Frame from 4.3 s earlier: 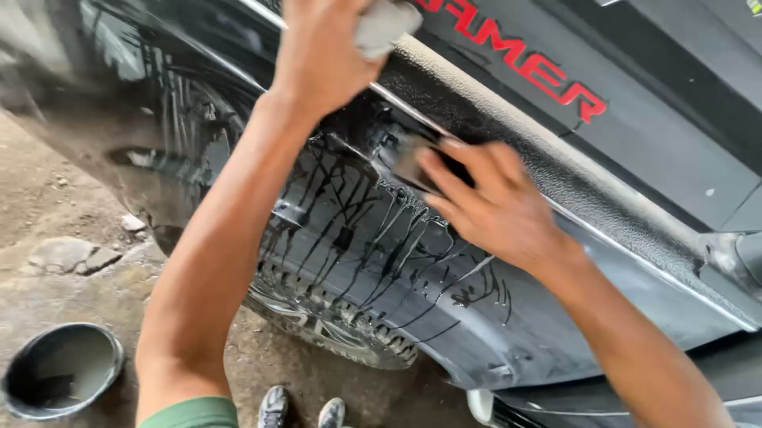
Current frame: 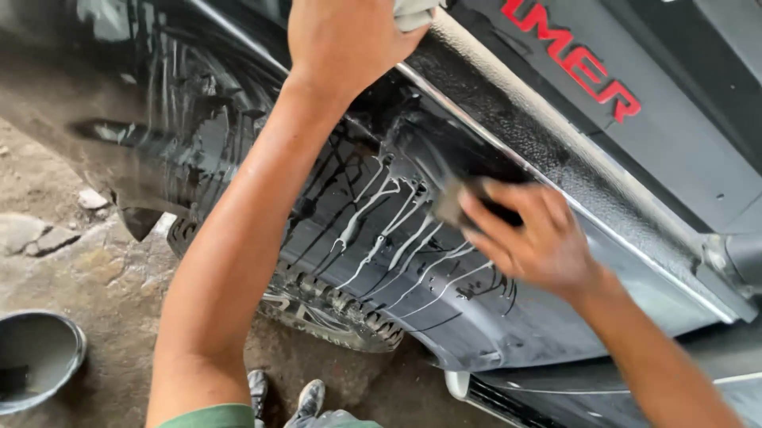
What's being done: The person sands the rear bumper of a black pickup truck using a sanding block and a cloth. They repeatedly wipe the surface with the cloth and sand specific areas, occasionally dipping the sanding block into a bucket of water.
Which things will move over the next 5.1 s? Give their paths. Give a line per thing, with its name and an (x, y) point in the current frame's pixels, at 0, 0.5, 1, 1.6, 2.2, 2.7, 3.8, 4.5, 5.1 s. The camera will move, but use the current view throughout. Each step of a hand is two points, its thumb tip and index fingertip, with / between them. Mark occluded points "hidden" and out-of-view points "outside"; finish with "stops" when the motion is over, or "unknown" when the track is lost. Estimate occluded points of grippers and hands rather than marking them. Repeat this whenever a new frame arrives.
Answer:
dark sanding block: (479, 208) (462, 157) (470, 230) (463, 318) (502, 316) (544, 313) (426, 147) (409, 178) (424, 166)
pale gray-green cloth: hidden hidden hidden (403, 327) (460, 340) (512, 351) (623, 178) (626, 205) (634, 207)
right hand: (469, 237)/(468, 198) (456, 195)/(455, 151) (457, 246)/(464, 209) (447, 342)/(466, 306) (507, 351)/(529, 312) (506, 359)/(504, 321) (628, 186)/(686, 169) (656, 220)/(693, 213) (655, 225)/(701, 214)

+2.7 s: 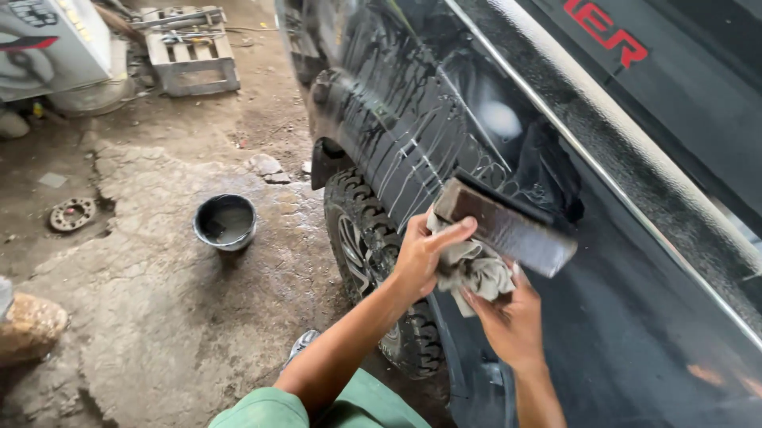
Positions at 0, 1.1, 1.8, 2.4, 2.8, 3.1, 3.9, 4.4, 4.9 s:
dark sanding block: (505, 227) (452, 61) (442, 93) (451, 81) (446, 84) (463, 101) (463, 97) (461, 101) (483, 121)
pale gray-green cloth: (469, 266) (620, 121) (639, 167) (647, 170) (607, 147) (626, 145) (568, 65) (563, 58) (537, 78)
left hand: (470, 221)/(475, 208) (458, 70)/(475, 54) (454, 134)/(489, 102) (459, 128)/(495, 107) (455, 133)/(486, 103) (459, 134)/(488, 112) (458, 125)/(488, 109) (469, 124)/(495, 109) (484, 139)/(509, 122)
right hand: (466, 284)/(481, 250) (626, 132)/(676, 105) (672, 189)/(701, 168) (670, 195)/(709, 169) (551, 178)/(613, 147) (597, 160)/(634, 164) (542, 77)/(559, 59) (550, 59)/(563, 48) (535, 76)/(544, 62)

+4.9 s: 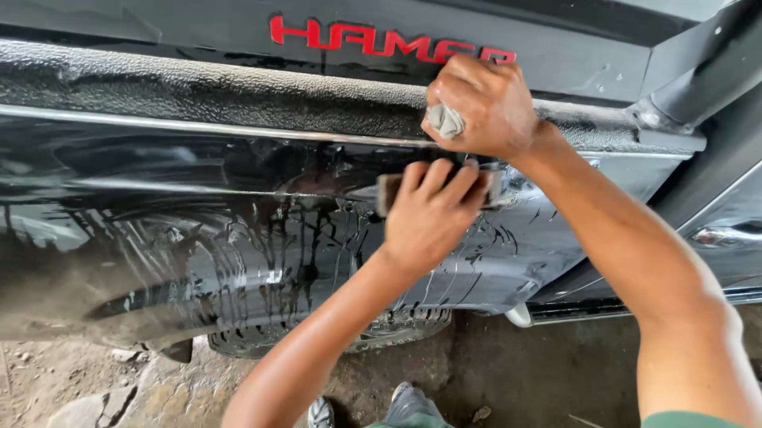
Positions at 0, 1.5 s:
dark sanding block: (438, 191) (454, 185)
pale gray-green cloth: (446, 120) (575, 105)
left hand: (461, 204)/(472, 176) (471, 216)/(489, 182)
right hand: (432, 116)/(446, 105) (557, 100)/(577, 93)

